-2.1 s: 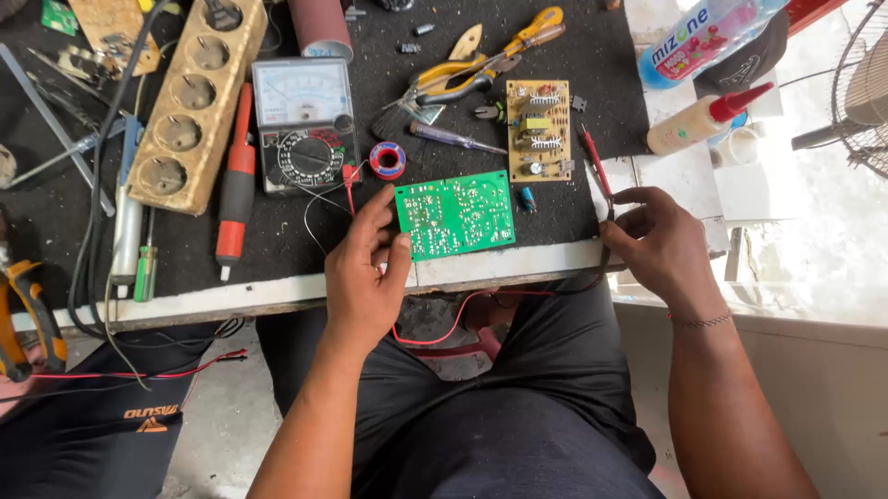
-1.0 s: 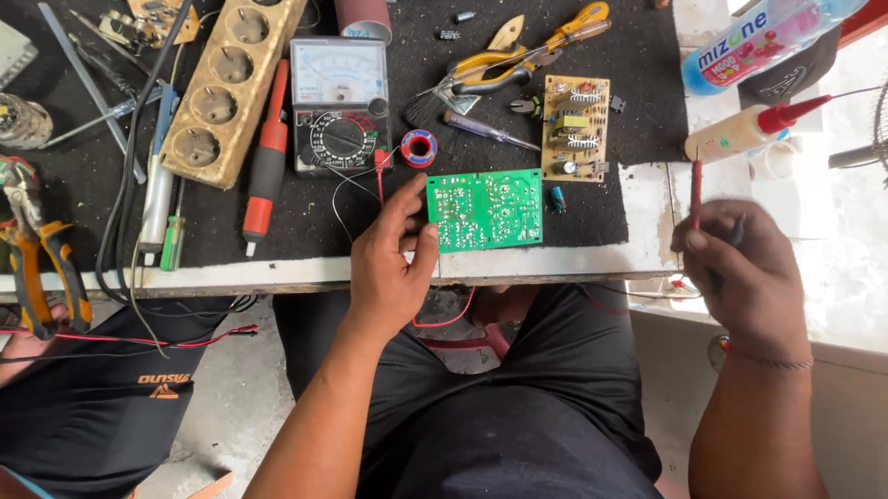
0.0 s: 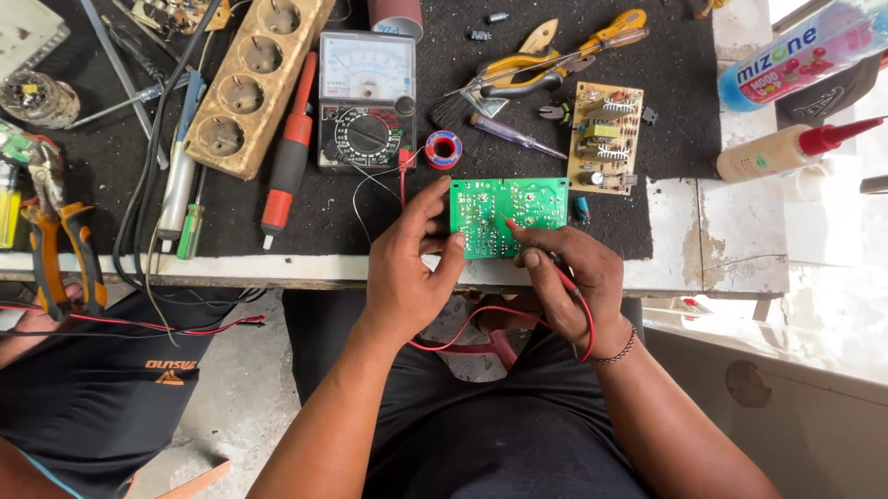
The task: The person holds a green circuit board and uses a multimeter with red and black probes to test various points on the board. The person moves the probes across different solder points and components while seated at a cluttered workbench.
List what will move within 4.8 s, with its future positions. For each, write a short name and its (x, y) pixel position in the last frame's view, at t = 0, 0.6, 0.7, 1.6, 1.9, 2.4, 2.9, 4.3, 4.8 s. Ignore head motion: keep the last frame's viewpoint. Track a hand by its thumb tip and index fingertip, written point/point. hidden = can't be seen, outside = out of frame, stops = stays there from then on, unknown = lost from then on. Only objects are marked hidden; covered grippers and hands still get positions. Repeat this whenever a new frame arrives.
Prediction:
red multimeter probe: (538, 251) (538, 262) (537, 263) (509, 251) (510, 252) (512, 257) (516, 261) (518, 257) (538, 255)
right hand: (526, 254)/(514, 234) (517, 264)/(518, 243) (518, 268)/(519, 245) (494, 255)/(492, 235) (494, 255)/(492, 236) (494, 258)/(494, 240) (493, 261)/(493, 245) (501, 256)/(500, 243) (518, 255)/(518, 237)

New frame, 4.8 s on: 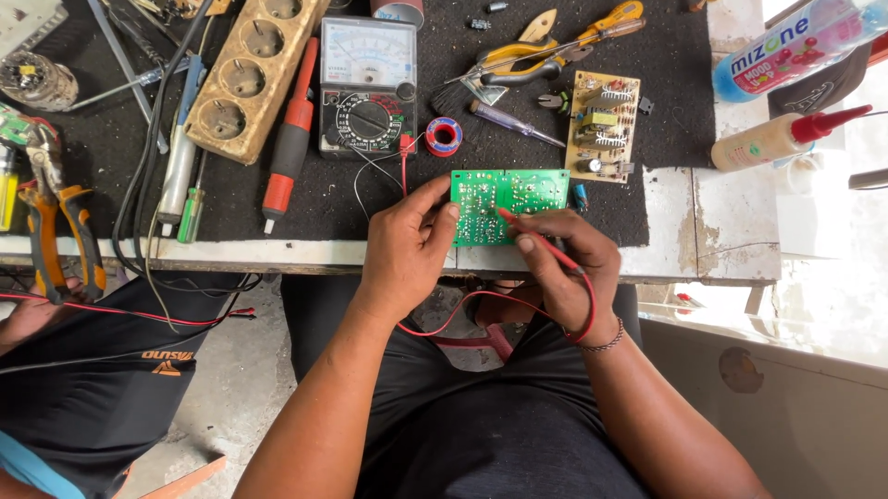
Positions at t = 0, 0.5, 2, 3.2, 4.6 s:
red multimeter probe: (538, 240) (595, 212) (590, 216) (613, 227) (410, 261)
left hand: (454, 206)/(453, 175) (451, 195)/(453, 169) (478, 220)/(467, 168) (479, 219)/(462, 170) (435, 247)/(438, 228)
right hand: (519, 239)/(518, 222) (558, 223)/(580, 194) (553, 229)/(576, 192) (574, 229)/(601, 197) (557, 268)/(526, 254)

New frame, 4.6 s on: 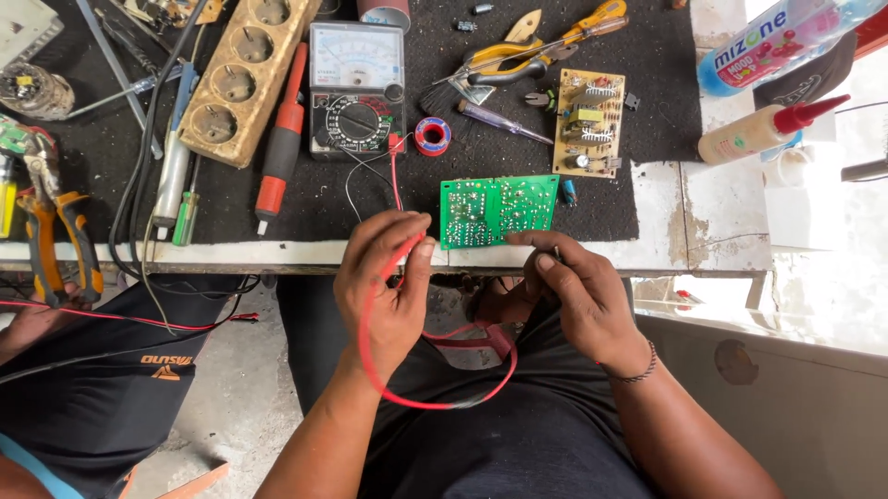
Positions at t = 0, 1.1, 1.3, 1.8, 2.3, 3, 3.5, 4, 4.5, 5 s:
red multimeter probe: (401, 254) (407, 231) (411, 233) (408, 231) (409, 230) (407, 230) (407, 230) (406, 230) (406, 231) (418, 238)
black multimeter probe: (552, 255) (562, 233) (532, 238) (521, 242) (517, 244) stops
left hand: (425, 240)/(427, 220) (435, 224)/(434, 207) (438, 225)/(439, 213) (434, 223)/(437, 212) (436, 226)/(437, 215) (433, 224)/(434, 212) (432, 224)/(434, 210) (432, 225)/(434, 211) (431, 224)/(435, 213) (445, 231)/(448, 221)
right hand: (547, 260)/(517, 247) (526, 227)/(521, 205) (503, 231)/(511, 216) (500, 242)/(508, 226) (491, 244)/(493, 225) stops

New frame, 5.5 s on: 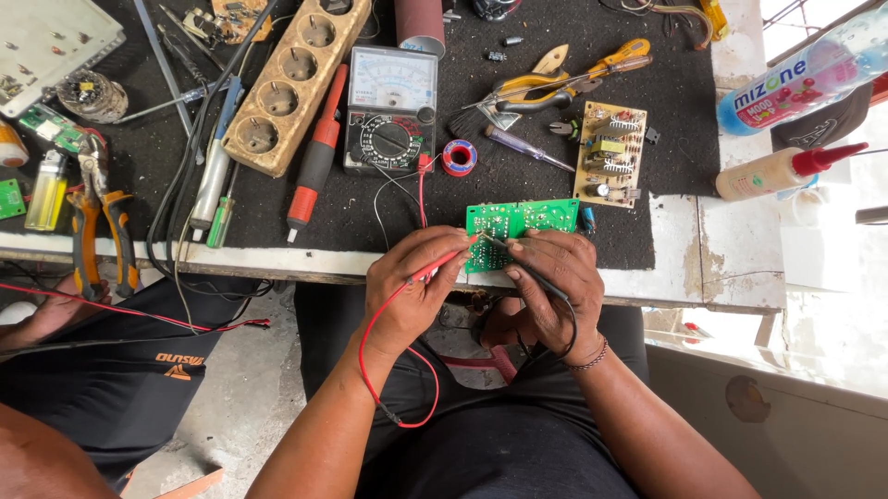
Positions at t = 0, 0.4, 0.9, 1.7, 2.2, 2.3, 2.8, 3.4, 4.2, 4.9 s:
black multimeter probe: (530, 269) (555, 265) (548, 247) (538, 247) stops
right hand: (509, 271)/(512, 248) (527, 261)/(529, 238) (516, 238)/(513, 227) (505, 243)/(502, 231) stops

